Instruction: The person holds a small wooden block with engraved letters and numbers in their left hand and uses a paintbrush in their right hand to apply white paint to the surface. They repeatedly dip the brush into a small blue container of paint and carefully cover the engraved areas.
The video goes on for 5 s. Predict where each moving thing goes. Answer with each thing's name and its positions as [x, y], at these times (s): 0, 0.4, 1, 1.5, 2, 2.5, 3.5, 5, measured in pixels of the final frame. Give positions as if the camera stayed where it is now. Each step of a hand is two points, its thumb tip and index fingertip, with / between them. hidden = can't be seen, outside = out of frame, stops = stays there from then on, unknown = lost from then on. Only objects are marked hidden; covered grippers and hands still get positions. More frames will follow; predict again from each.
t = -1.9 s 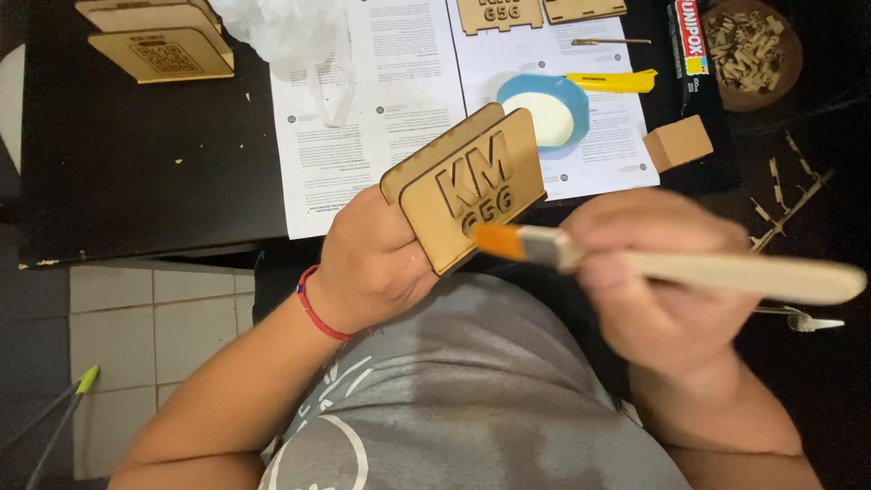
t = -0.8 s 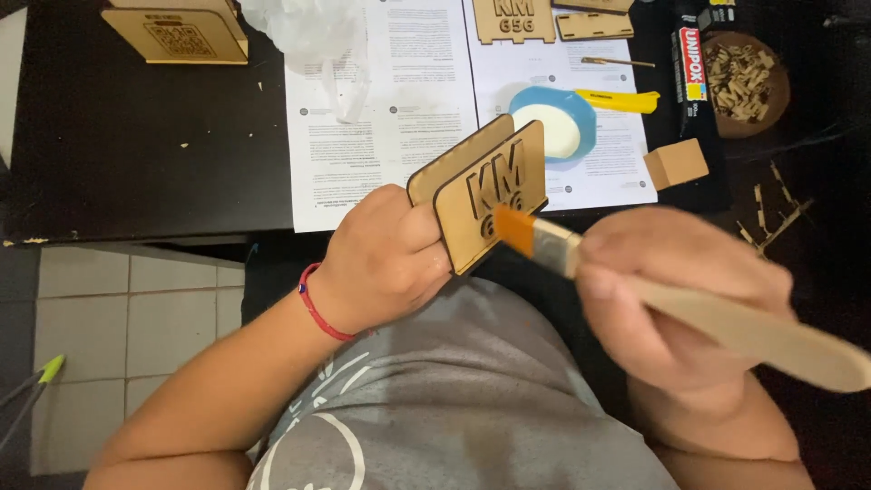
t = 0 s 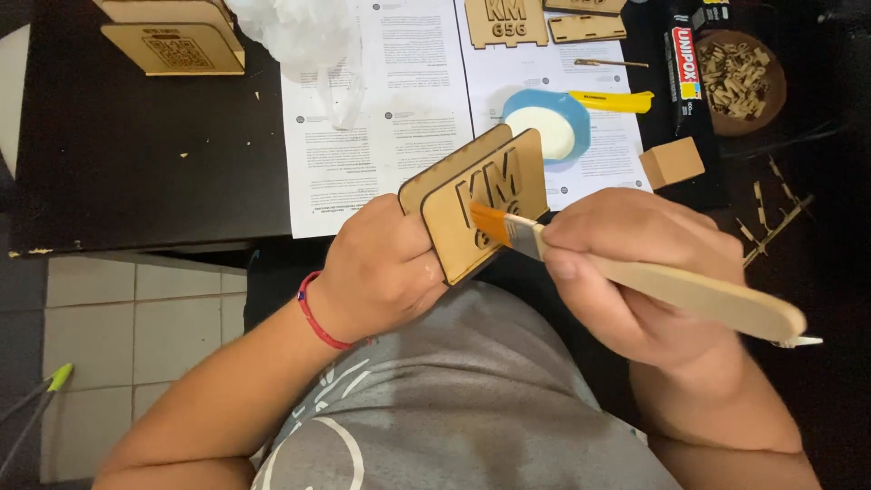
wooden holder engraved KM 656: [478, 203] [475, 204] [477, 206] [476, 213] [476, 211] [472, 219] [475, 240] [476, 239]
wooden paintbrush with orange bristles: [623, 269] [607, 256] [617, 271] [609, 267] [626, 265] [676, 267] [699, 328] [666, 297]
left hand: [448, 243]/[455, 253] [448, 244]/[460, 254] [477, 247]/[505, 217] [488, 257]/[518, 224] [447, 256]/[463, 257] [476, 265]/[505, 239] [478, 280]/[510, 241] [463, 285]/[486, 270]
right hand: [561, 250]/[558, 245] [551, 232]/[550, 237] [546, 250]/[548, 255] [532, 247]/[555, 220] [556, 250]/[580, 218] [598, 251]/[601, 255] [611, 304]/[625, 284] [578, 296]/[599, 263]

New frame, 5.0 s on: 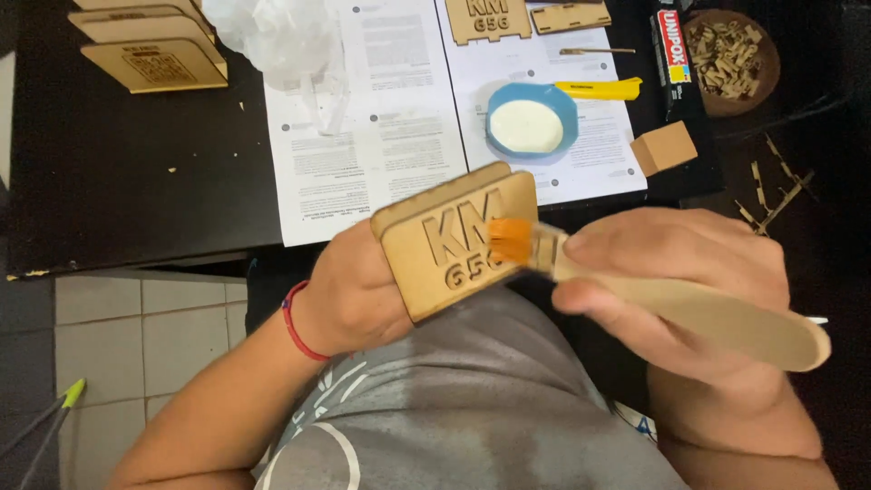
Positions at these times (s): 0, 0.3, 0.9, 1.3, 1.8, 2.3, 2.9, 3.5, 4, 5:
wooden holder engraved KM 656: [456, 242] [458, 242] [462, 251] [458, 259] [458, 255] [462, 256] [463, 261] [451, 230] [456, 203] [451, 193]
wooden paintbrush with orange bristles: [646, 291] [722, 285] [684, 207] [717, 315] [729, 278] [688, 241] [646, 224] [681, 174] [646, 195] [696, 235]
left hand: [444, 289]/[468, 273] [449, 292]/[469, 279] [444, 301]/[463, 293] [434, 294]/[453, 287] [429, 295]/[445, 291] [449, 289]/[471, 252] [455, 286]/[478, 263] [425, 271]/[447, 263] [452, 257]/[474, 243] [457, 238]/[472, 192]
right hand: [559, 295]/[580, 259] [680, 322]/[701, 249] [616, 211]/[628, 176] [716, 338]/[679, 294] [725, 290]/[719, 248] [716, 268]/[651, 221] [597, 237]/[579, 210] [625, 176]/[614, 160] [631, 160]/[589, 198] [654, 224]/[639, 213]

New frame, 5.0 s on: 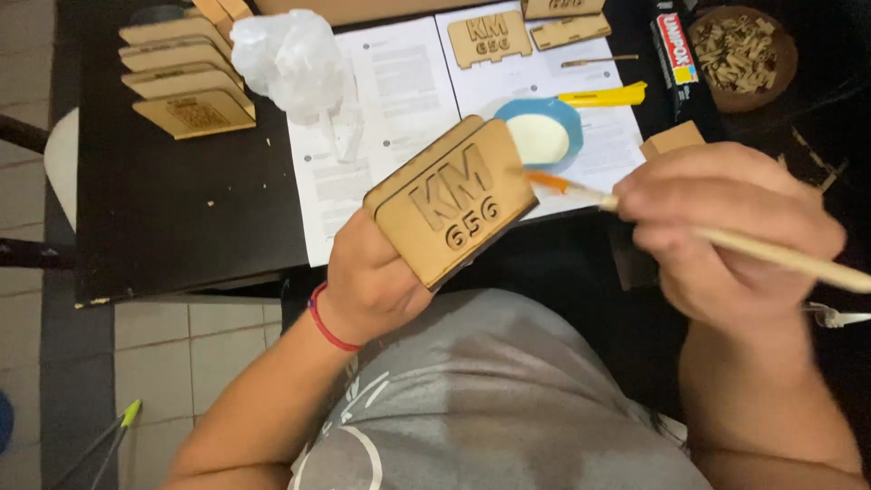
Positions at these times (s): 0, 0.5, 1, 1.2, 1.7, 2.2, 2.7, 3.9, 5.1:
wooden holder engraved KM 656: [452, 203] [448, 205] [465, 218] [471, 218] [461, 217] [457, 227] [460, 230] [479, 222] [461, 180]
wooden paintbrush with orange bristles: [687, 227] [645, 231] [700, 278] [592, 275] [577, 323] [731, 230] [713, 300] [569, 253] [592, 243]
left hand: [461, 244]/[471, 200] [453, 247]/[466, 235] [453, 282]/[465, 247] [456, 277]/[472, 251] [454, 265]/[471, 244] [444, 286]/[449, 267] [442, 284]/[458, 269] [446, 270]/[434, 276] [437, 238]/[413, 258]
right hand: [645, 220]/[632, 210] [597, 238]/[585, 218] [708, 272]/[675, 249] [550, 263]/[546, 254] [504, 327]/[505, 289] [771, 244]/[729, 227] [731, 330]/[689, 290] [498, 251]/[507, 230] [611, 251]/[592, 214]

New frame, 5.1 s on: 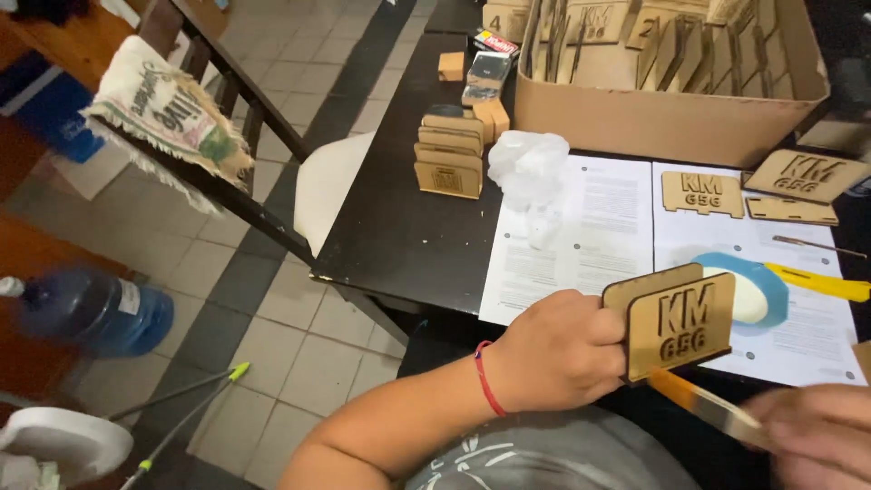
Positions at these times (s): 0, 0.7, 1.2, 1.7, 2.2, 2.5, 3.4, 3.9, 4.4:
wooden holder engraved KM 656: [672, 323] [665, 339] [674, 340] [674, 361] [667, 355] [668, 359] [647, 353] [692, 369] [681, 375]
wooden paintbrush with orange bristles: [769, 440] [843, 434] [832, 468] outside outside outside outside [844, 420] [816, 434]
left hand: [627, 360]/[599, 366] [627, 360]/[644, 374] [639, 365]/[653, 375] [633, 376]/[620, 387] [627, 366]/[614, 386] [633, 376]/[627, 386] [634, 401]/[638, 392] [665, 404]/[681, 391] [650, 423]/[670, 398]
right hand: [792, 460]/[777, 410] [802, 402]/[794, 397] [779, 449]/[794, 430] outside [825, 423]/[804, 420] outside/[837, 426] outside [779, 457]/[815, 440] [743, 456]/[790, 474]

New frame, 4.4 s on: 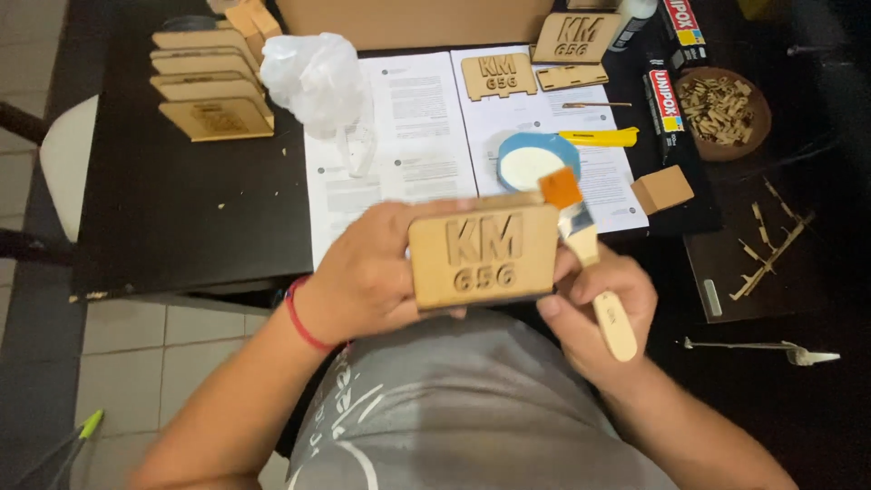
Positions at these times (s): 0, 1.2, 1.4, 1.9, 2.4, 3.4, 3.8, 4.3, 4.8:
wooden holder engraved KM 656: [483, 253] [547, 193] [561, 168] [628, 162] [574, 145] [437, 115] [432, 117] [430, 115] [431, 106]
wooden paintbrush with orange bristles: [589, 261] [651, 219] [663, 193] [715, 194] [653, 177] [565, 151] [514, 114] [499, 139] [475, 177]
left hand: [463, 311]/[477, 279] [484, 232]/[493, 219] [499, 213]/[506, 198] [576, 209]/[575, 182] [548, 215]/[525, 74] [425, 170]/[414, 76] [426, 175]/[415, 79] [423, 175]/[413, 74] [426, 155]/[410, 71]
right hand: [546, 302]/[578, 303] [603, 246]/[633, 252] [617, 219]/[648, 222] [671, 219]/[701, 220] [616, 208]/[646, 203] [539, 151]/[529, 144] [487, 112]/[477, 109] [475, 136]/[474, 123] [466, 182]/[466, 162]

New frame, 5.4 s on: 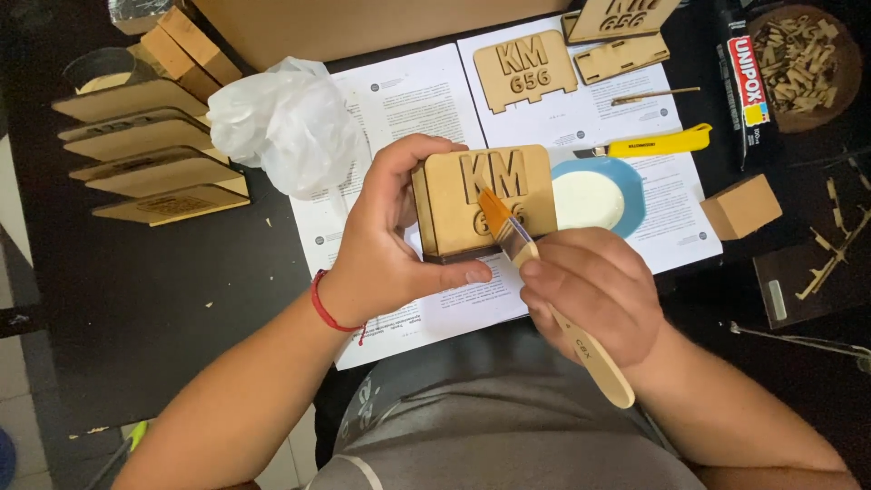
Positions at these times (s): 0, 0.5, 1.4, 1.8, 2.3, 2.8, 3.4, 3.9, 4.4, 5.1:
wooden holder engraved KM 656: [486, 201] [483, 200] [487, 207] [488, 211] [486, 208] [484, 209] [487, 217] [489, 220] stops
wooden paintbrush with orange bristles: [553, 293] [568, 287] [665, 290] [614, 311] [591, 292] [561, 264] [614, 310] [622, 286] [629, 216] [742, 318]
left hand: [487, 273]/[446, 151] [486, 267]/[443, 146] [480, 284]/[442, 154] [472, 297]/[437, 156] [480, 284]/[441, 153] [478, 290]/[439, 156] [474, 303]/[438, 164] [474, 307]/[442, 167] [482, 308]/[444, 185] [476, 301]/[431, 186]
right hand: [530, 291]/[533, 270] [545, 286]/[550, 263] [631, 286]/[650, 258] [580, 309]/[590, 281] [564, 286]/[571, 268] [536, 261]/[543, 236] [575, 306]/[584, 279] [580, 277]/[575, 245] [607, 215]/[581, 204] [701, 300]/[697, 268]

